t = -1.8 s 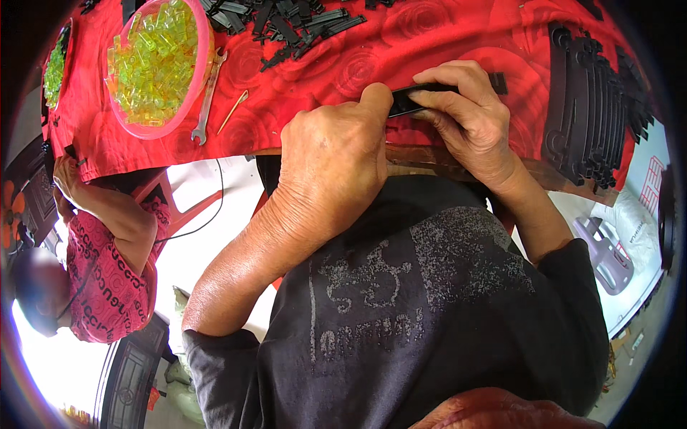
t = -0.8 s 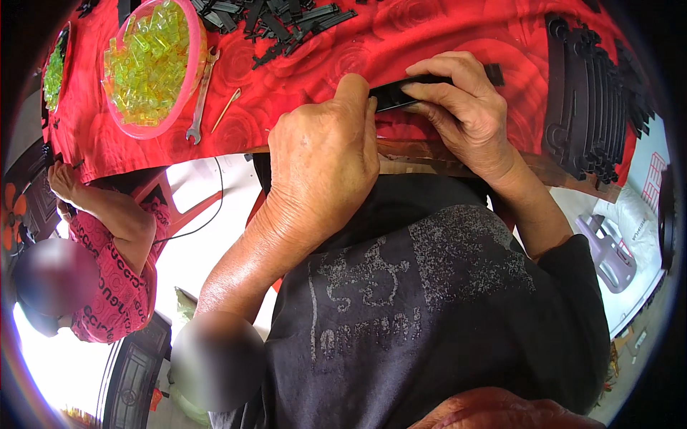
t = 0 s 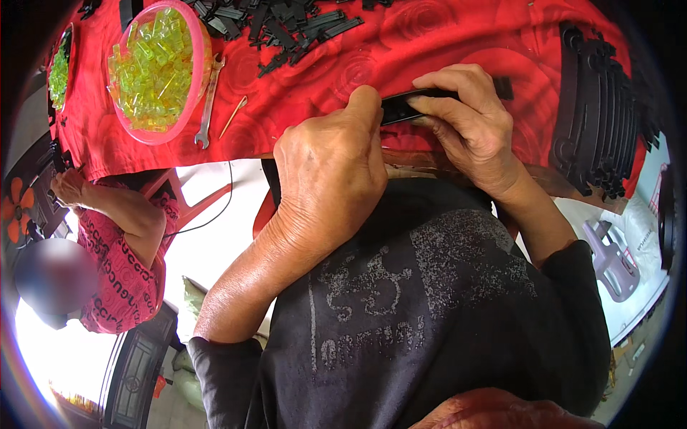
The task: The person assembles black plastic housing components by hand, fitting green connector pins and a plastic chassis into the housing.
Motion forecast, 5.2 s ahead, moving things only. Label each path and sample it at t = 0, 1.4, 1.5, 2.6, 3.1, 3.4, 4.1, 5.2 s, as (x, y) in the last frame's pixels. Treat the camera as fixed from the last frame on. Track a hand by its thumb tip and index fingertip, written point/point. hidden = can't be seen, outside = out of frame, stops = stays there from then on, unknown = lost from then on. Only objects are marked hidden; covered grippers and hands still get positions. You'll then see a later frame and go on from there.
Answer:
long black plastic housing: (408, 105) (410, 103) (409, 101) (406, 118) (413, 135) (423, 134) (417, 141) (443, 180)
thin black rod tool: hidden (322, 117) (325, 115) (356, 97) (369, 110) (378, 112) (383, 117) (418, 150)
left hand: (369, 125)/(364, 123) (374, 121)/(367, 123) (382, 111)/(370, 120) (347, 105)/(340, 112) (359, 115)/(349, 121) (369, 117)/(356, 124) (377, 125)/(359, 131) (406, 158)/(397, 161)
right hand: (421, 118)/(421, 103) (421, 113)/(420, 100) (422, 111)/(421, 98) (422, 124)/(431, 81) (433, 147)/(452, 86) (451, 151)/(473, 121) (448, 149)/(459, 126) (471, 197)/(472, 187)

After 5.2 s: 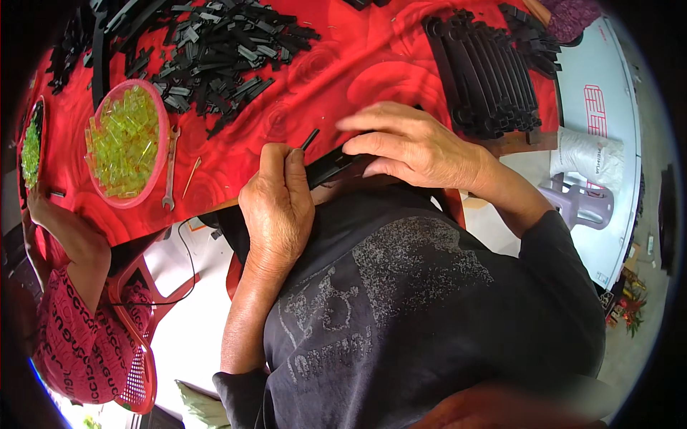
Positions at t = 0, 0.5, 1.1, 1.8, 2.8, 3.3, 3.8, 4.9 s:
thin black rod tool: (304, 146) (268, 134) (257, 134) (258, 124) (264, 125) (268, 125) hidden (241, 134)
long black plastic housing: hidden hidden hidden hidden outside outside outside (293, 144)
left hand: (297, 154)/(292, 160) (261, 142)/(265, 140) (251, 142)/(248, 141) (248, 140)/(238, 142) unknown
right hand: (370, 172)/(356, 154) (471, 69)/(477, 61) (505, 61)/(513, 57) outside (358, 14)/outside (353, 18)/outside (347, 3)/outside (324, 142)/(307, 107)

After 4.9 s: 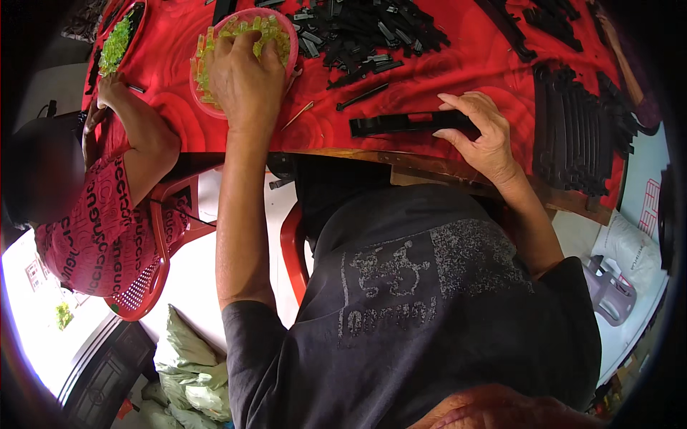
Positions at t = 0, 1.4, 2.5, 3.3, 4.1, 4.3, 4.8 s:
left hand: (267, 44)/(256, 37) (401, 112)/(397, 106) (411, 115)/(407, 109) (397, 135)/(406, 115) (393, 151)/(400, 131) (396, 148)/(404, 128) (403, 150)/(408, 126)
right hand: (439, 133)/(442, 96) (436, 132)/(443, 83) (430, 136)/(434, 93) (423, 131)/(419, 103) (416, 152)/(419, 115) (419, 147)/(417, 113) (423, 140)/(420, 114)

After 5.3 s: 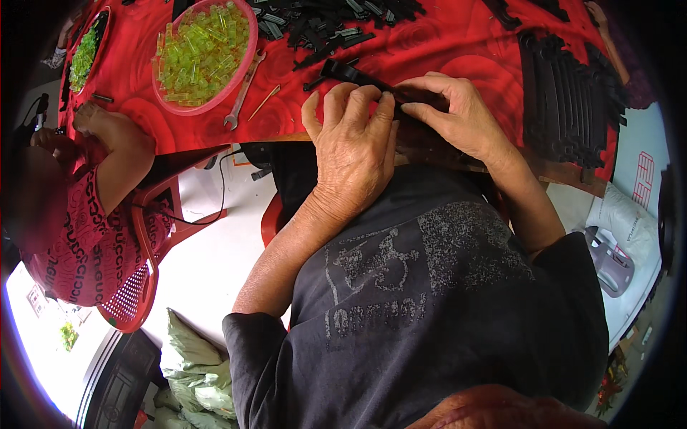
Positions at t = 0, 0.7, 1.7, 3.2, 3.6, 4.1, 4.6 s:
long black plastic housing: (386, 89) (390, 84) (391, 85) (390, 78) (385, 74) stops
left hand: (389, 124)/(390, 97) (382, 119)/(376, 81) (386, 86)/(326, 54) (396, 103)/(398, 89) (394, 98)/(389, 89) (388, 96)/(382, 85) (388, 100)/(385, 86)
right hand: (405, 107)/(399, 86) (410, 102)/(401, 85) (403, 99)/(402, 88) (404, 96)/(397, 83) (400, 93)/(391, 80) stops

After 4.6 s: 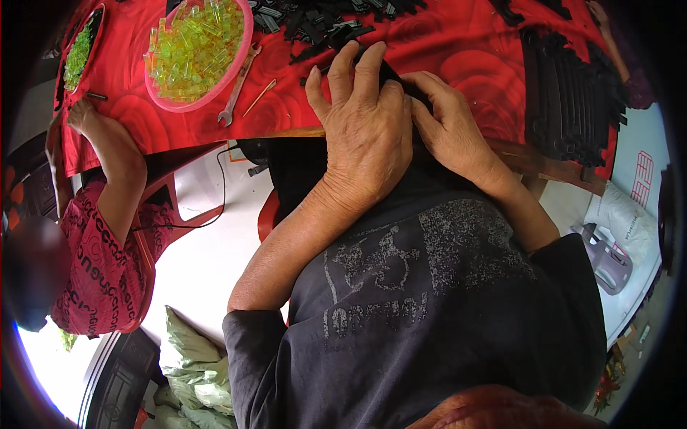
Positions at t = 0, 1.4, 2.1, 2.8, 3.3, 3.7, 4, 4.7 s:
left hand: (396, 108)/(393, 94) (381, 74)/(339, 42) (367, 64)/(333, 39) (370, 62)/(334, 39) (363, 64)/(330, 38) (363, 66)/(328, 40) (363, 66)/(328, 42) (356, 89)/(317, 53)
right hand: (407, 99)/(397, 79) (396, 97)/(383, 87) (405, 103)/(392, 97) (404, 102)/(398, 100) (408, 103)/(395, 87) (408, 96)/(399, 83) (409, 94)/(397, 77) (425, 111)/(411, 74)

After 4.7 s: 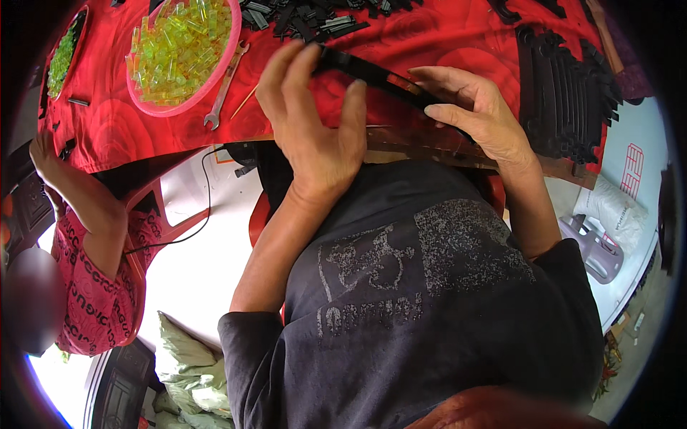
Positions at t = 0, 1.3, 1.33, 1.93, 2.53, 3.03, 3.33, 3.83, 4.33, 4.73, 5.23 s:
long black plastic housing: (395, 83) (383, 82) (383, 82) (385, 83) (393, 97) (399, 112) (411, 88) (416, 81) (411, 76) stops
small translucent yellow-green pin: (401, 83) hidden hidden hidden (394, 93) (403, 108) (407, 89) (411, 83) (409, 77) stops
left hand: (355, 85)/(316, 46) (397, 124)/(401, 95) (397, 124)/(401, 94) (392, 124)/(396, 95) (385, 103)/(384, 84) (385, 122)/(382, 111) (393, 107)/(388, 96) (396, 115)/(393, 83) (409, 129)/(411, 83) (405, 131)/(409, 91) (404, 134)/(408, 91)
right hand: (427, 109)/(411, 70) (412, 100)/(395, 68) (411, 100)/(396, 68) (407, 102)/(392, 74) (412, 109)/(394, 65) (447, 80)/(418, 44) (450, 70)/(420, 51) (441, 45)/(422, 35) (420, 40)/(416, 28) (419, 38)/(410, 30) (415, 41)/(405, 32)

